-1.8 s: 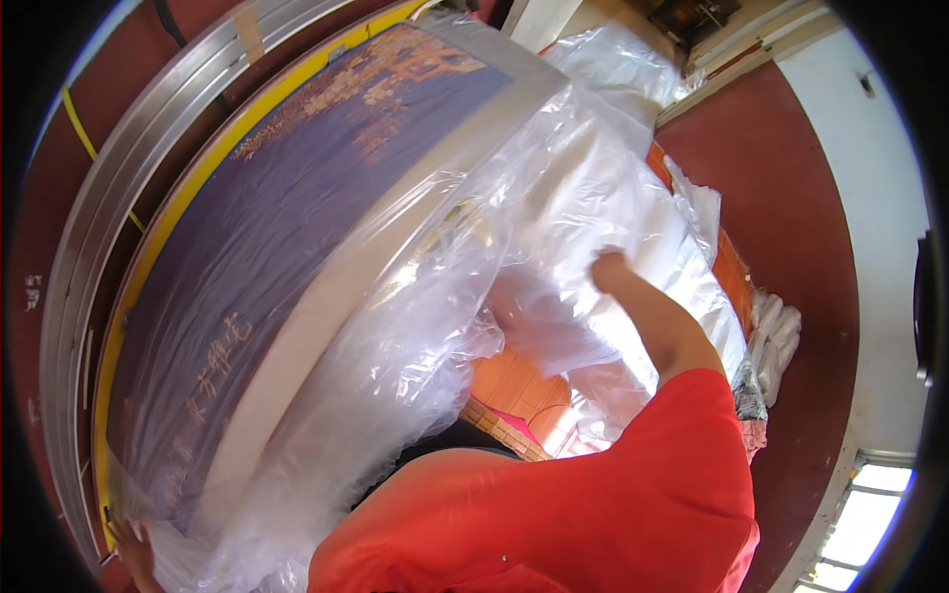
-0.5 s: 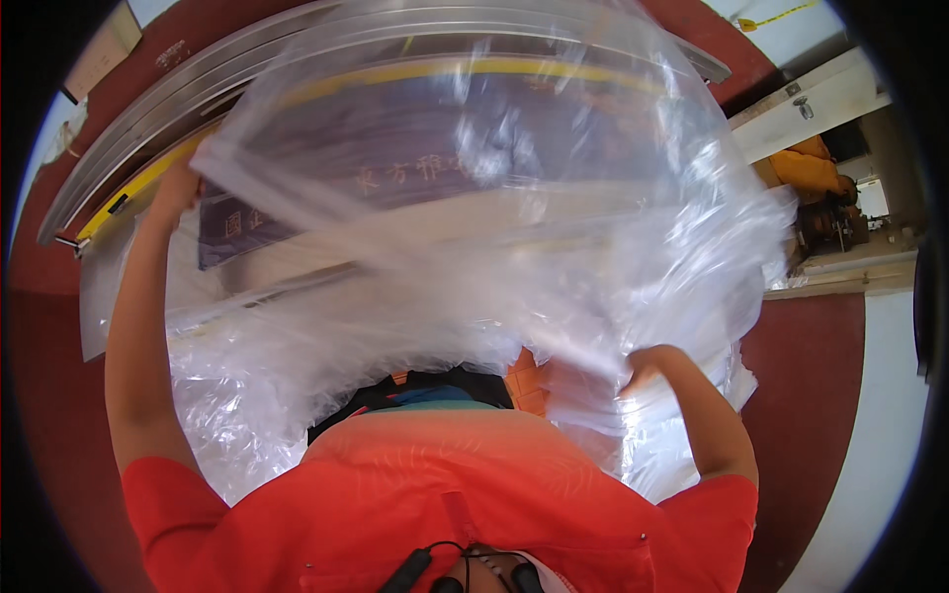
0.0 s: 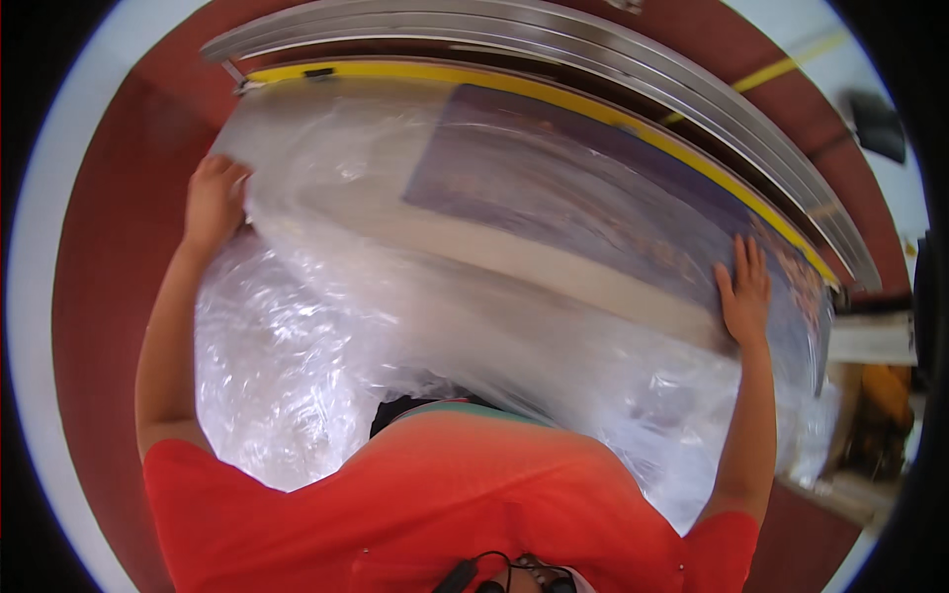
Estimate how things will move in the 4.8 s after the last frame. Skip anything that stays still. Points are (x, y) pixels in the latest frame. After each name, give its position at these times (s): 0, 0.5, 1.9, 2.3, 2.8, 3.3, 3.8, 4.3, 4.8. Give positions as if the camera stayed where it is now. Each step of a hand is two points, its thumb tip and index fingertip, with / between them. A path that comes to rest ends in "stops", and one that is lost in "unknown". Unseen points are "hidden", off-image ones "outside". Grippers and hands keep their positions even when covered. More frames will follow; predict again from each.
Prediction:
large clear plastic sheet: (482, 267) (467, 268) (499, 257) (501, 254) (507, 261) (529, 270) (551, 274) (547, 268) (526, 257)
left hand: (239, 180)/(246, 172) (382, 154)/(374, 110) (375, 109)/(359, 103) (373, 106)/(367, 111) (380, 113)/(365, 114) (291, 116)/(285, 114) (257, 131)/(250, 137) (238, 143)/(239, 142) (208, 143)/(218, 142)
right hand: (721, 270)/(743, 241) (732, 276)/(749, 247) (775, 288)/(791, 270) (773, 285)/(788, 267) (773, 285)/(788, 267) (714, 243)/(737, 218) (685, 264)/(716, 226) (682, 201)/(700, 185) (721, 191)/(721, 198)

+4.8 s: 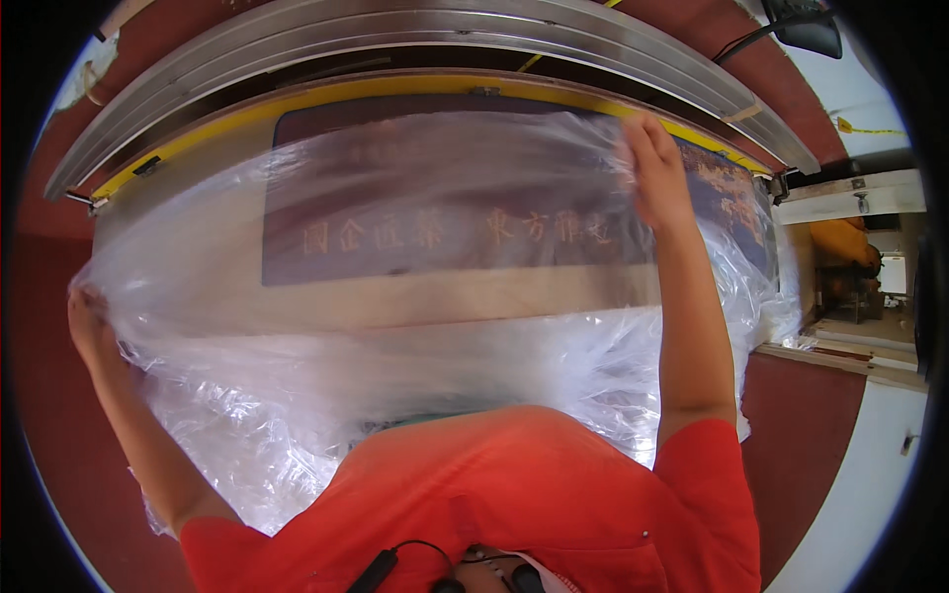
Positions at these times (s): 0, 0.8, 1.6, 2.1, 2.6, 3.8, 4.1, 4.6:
large clear plastic sheet: (415, 282) (434, 250) (422, 275) (543, 313) (424, 319) (428, 311) (433, 304) (438, 324)
left hand: (85, 282)/(93, 275) (147, 153)/(147, 167) (103, 222)/(100, 219) (466, 200)/(441, 211) (137, 238)/(131, 247) (147, 224)/(143, 232) (142, 237)/(140, 243) (102, 344)/(108, 334)
right hand: (620, 129)/(622, 135) (695, 125)/(688, 129) (570, 129)/(567, 136) (654, 162)/(667, 160) (620, 232)/(648, 181) (649, 262)/(681, 216) (609, 246)/(649, 202) (653, 175)/(664, 172)

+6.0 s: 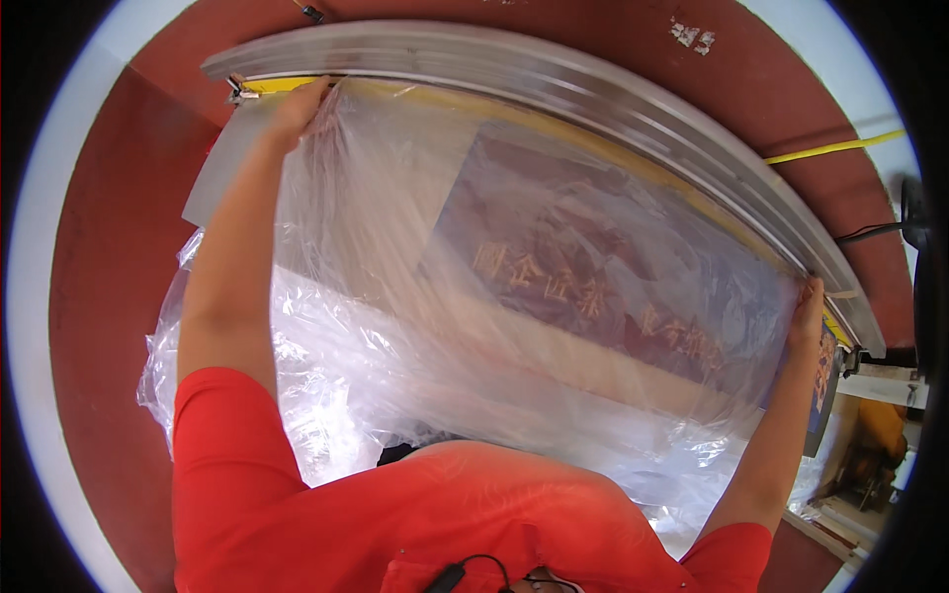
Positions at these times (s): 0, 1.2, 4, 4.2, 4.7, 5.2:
large clear plastic sheet: (519, 282) (611, 421) (596, 391) (573, 364) (429, 348) (370, 358)
left hand: (327, 77)/(335, 92) (710, 68)/(734, 133) (244, 143)/(248, 143) (243, 150)/(246, 150) (274, 140)/(266, 147) (280, 141)/(270, 143)
right hand: (817, 272)/(805, 274) (813, 427)/(842, 411) (799, 373)/(818, 360) (791, 356)/(808, 331) (543, 438)/(530, 394) (297, 434)/(306, 440)

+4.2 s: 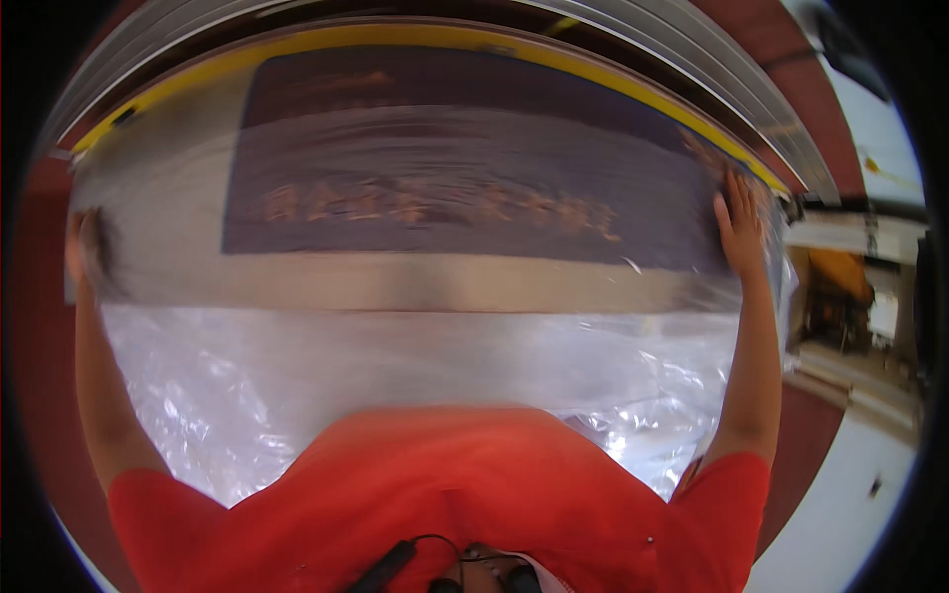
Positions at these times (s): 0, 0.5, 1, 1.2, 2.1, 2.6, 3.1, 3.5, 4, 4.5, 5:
large clear plastic sheet: (430, 289) (303, 323) (224, 367) (264, 414) (525, 358) (463, 322) (477, 353) (464, 291) (471, 221) (456, 228) (427, 252)
left hand: (85, 220)/(89, 217) (97, 198)/(97, 207) (105, 194)/(101, 200) (100, 187)/(93, 191) (97, 183)/(92, 186) (94, 193)/(85, 201) (35, 289)/(48, 271) (50, 228)/(53, 227) (119, 107)/(113, 130) (104, 127)/(114, 130) (45, 220)/(41, 216)
right hand: (717, 207)/(731, 178) (418, 388)/(382, 343) (168, 478)/(187, 478) outside (864, 398)/(890, 384) (725, 239)/(745, 216) (716, 226)/(721, 226) (745, 219)/(740, 225) (744, 147)/(744, 164) (755, 156)/(745, 158) (666, 135)/(659, 133)

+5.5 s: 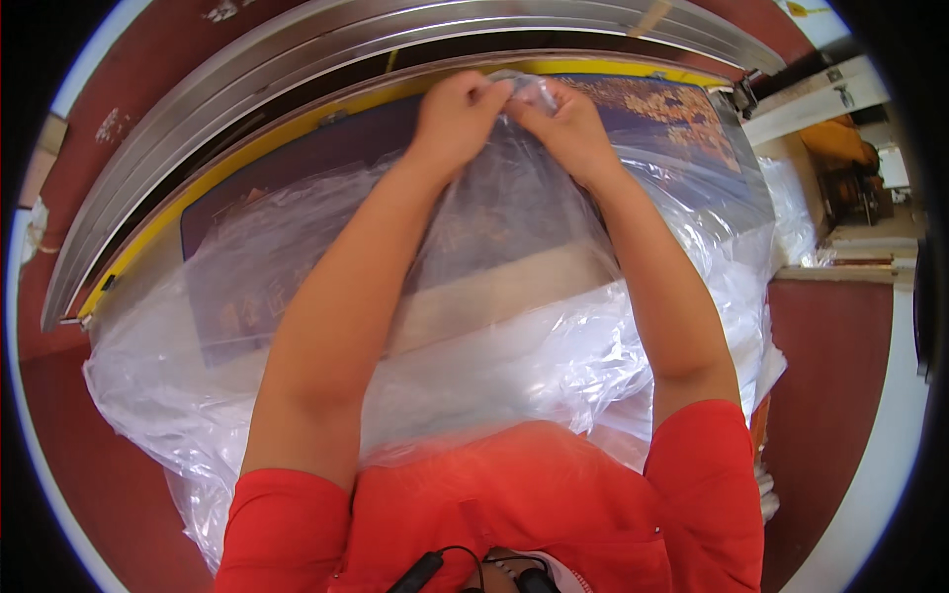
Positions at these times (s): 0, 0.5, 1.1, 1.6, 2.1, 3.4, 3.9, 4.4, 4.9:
large clear plastic sheet: (437, 311) (411, 380) (422, 266) (357, 344) (281, 399) (392, 400) (467, 295) (442, 339) (435, 341)
left hand: (501, 101)/(482, 114) (115, 448)/(119, 443) (111, 291)/(110, 294) (113, 340)/(111, 345) (114, 323)/(113, 328) (114, 328)/(112, 332) (104, 349)/(103, 356) (112, 336)/(110, 344) (85, 398)/(86, 385)
right hand: (508, 114)/(514, 114) (427, 297)/(446, 270) (825, 144)/(815, 127) (708, 136)/(730, 123) (442, 127)/(442, 78) (806, 304)/(799, 291) (741, 211)/(773, 147) (675, 170)/(696, 142) (657, 147)/(665, 147)

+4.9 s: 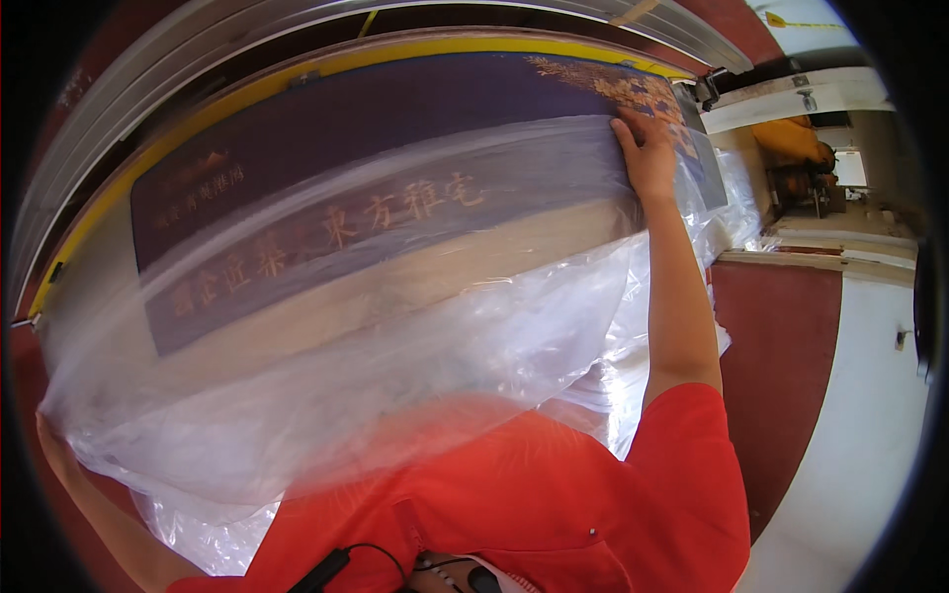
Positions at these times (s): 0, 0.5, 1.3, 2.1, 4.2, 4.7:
large clear plastic sheet: (393, 319) (373, 258) (346, 250) (366, 273) (358, 343) (394, 270)
left hand: (42, 419)/(42, 404) (42, 313)/(41, 316) (38, 296)/(43, 290) (127, 179)/(129, 179) (63, 319)/(62, 325) (66, 305)/(65, 309)
right hand: (618, 125)/(625, 125) (646, 93)/(650, 102) (636, 54)/(632, 61) (514, 85)/(512, 85) (527, 366)/(468, 341) (750, 205)/(732, 197)

